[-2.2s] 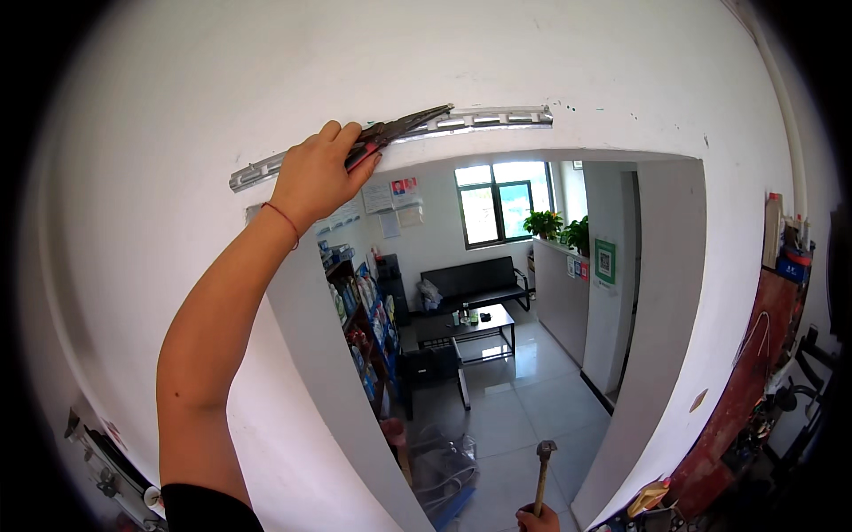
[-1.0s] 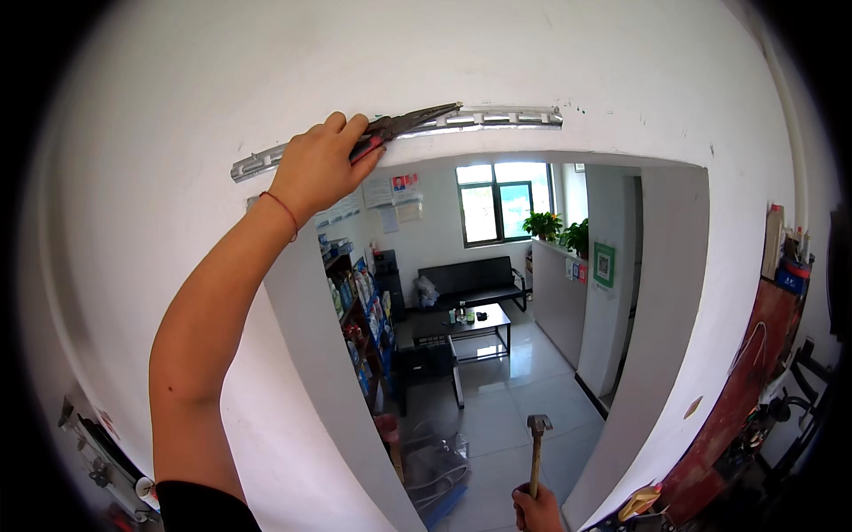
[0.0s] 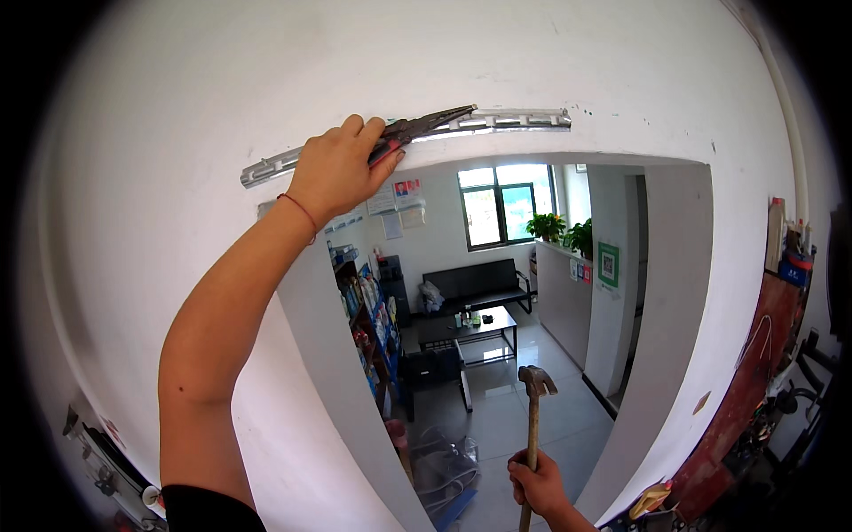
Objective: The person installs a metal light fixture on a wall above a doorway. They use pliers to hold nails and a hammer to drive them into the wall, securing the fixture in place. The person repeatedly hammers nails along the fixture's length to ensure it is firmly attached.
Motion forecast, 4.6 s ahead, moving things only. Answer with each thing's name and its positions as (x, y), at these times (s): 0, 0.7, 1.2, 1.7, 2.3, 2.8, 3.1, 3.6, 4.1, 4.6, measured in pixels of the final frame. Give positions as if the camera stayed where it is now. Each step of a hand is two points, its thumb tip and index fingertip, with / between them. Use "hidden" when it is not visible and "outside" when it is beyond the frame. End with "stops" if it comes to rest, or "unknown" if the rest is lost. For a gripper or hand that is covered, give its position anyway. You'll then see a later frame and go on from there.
claw hammer with wooden handle: (532, 426) (568, 370) (579, 249) (532, 152) (542, 144) (532, 160) (527, 159) (540, 141) (542, 123) (524, 148)
right hand: (511, 465)/(512, 465) (537, 420)/(535, 417) (563, 302)/(555, 298) (520, 189)/(524, 197) (530, 175)/(532, 201) (523, 179)/(527, 210) (521, 175)/(519, 205) (526, 178)/(535, 198) (530, 157)/(537, 192) (513, 172)/(519, 208)

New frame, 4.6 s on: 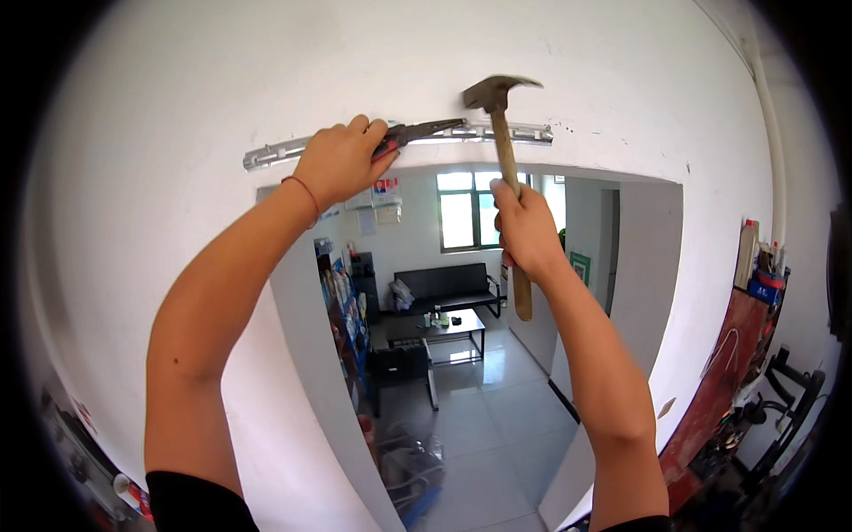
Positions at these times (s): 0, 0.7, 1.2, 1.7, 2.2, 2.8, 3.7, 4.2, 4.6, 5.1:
red-handled needle-nose pliers: (403, 134) (397, 142) (402, 139) (352, 121) (352, 119) (352, 119) (347, 122) (355, 117) (350, 123) (357, 120)
claw hammer with wooden handle: (507, 162) (516, 154) (516, 175) (518, 153) (553, 149) (538, 158) (524, 140) (516, 162) (524, 131) (521, 175)
left hand: (388, 155)/(375, 139) (385, 156)/(370, 141) (384, 157)/(370, 140) (344, 138)/(321, 142) (343, 138)/(320, 139) (341, 139)/(317, 141) (339, 137)/(316, 139) (346, 137)/(323, 138) (340, 142)/(317, 138) (351, 137)/(328, 132)
right hand: (496, 182)/(498, 215) (495, 184)/(499, 216) (501, 205)/(503, 227) (501, 182)/(501, 209) (512, 191)/(509, 208) (503, 200)/(500, 221) (513, 169)/(519, 202) (509, 193)/(526, 216) (516, 161)/(538, 188) (510, 201)/(518, 227)

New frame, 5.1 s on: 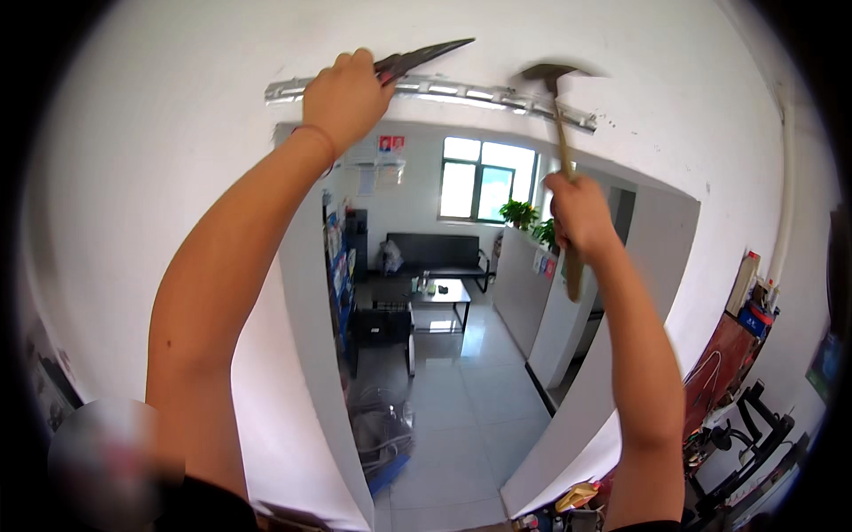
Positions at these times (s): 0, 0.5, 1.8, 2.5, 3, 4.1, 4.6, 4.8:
red-handled needle-nose pliers: (399, 64) (393, 56) (393, 63) (366, 463) (420, 234) (422, 529) outside outside
claw hammer with wooden handle: (564, 153) (587, 112) (590, 154) hidden hidden outside outside outside
left hand: (390, 80)/(365, 72) (384, 82)/(359, 72) (385, 78)/(357, 76) (376, 475)/(372, 484) (403, 238)/(392, 221) outside outside outside
right hand: (550, 177)/(552, 204) (568, 134)/(575, 166) (569, 185)/(571, 213) outside (476, 514)/(479, 518) outside outside outside

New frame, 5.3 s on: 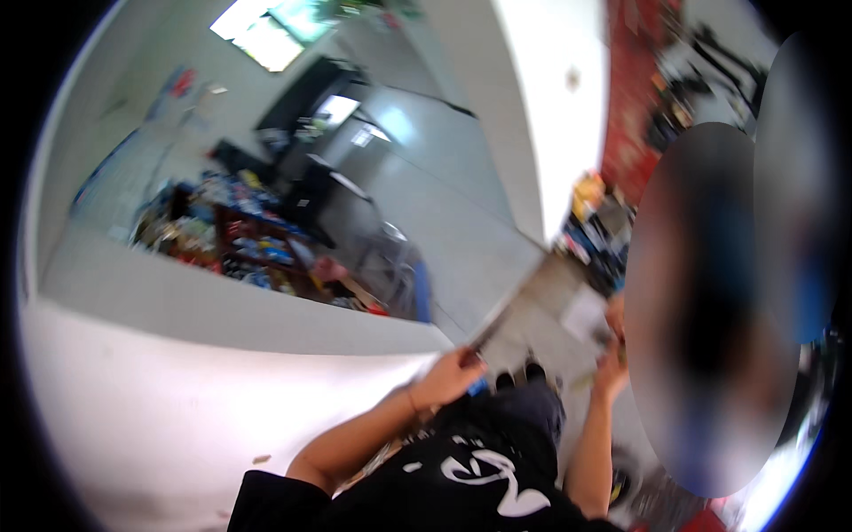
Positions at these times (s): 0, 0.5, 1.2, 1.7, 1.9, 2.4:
red-handled needle-nose pliers: (479, 346) (477, 342) (404, 366) (371, 364) (368, 365) (365, 368)
claw hammer with wooden handle: (620, 348) (630, 322) (480, 268) (434, 277) (425, 291) (412, 296)
small steel nail: hidden hidden hidden (419, 314) (411, 321) (395, 328)
left hand: (483, 365)/(477, 359) (476, 362)/(467, 346) (403, 391)/(395, 387) (363, 390)/(349, 386) (361, 390)/(346, 387) (359, 390)/(343, 379)
right hand: (621, 342)/(622, 337) (600, 328)/(600, 321) (471, 303)/(468, 292) (424, 322)/(413, 304) (413, 328)/(402, 310) (400, 333)/(387, 315)

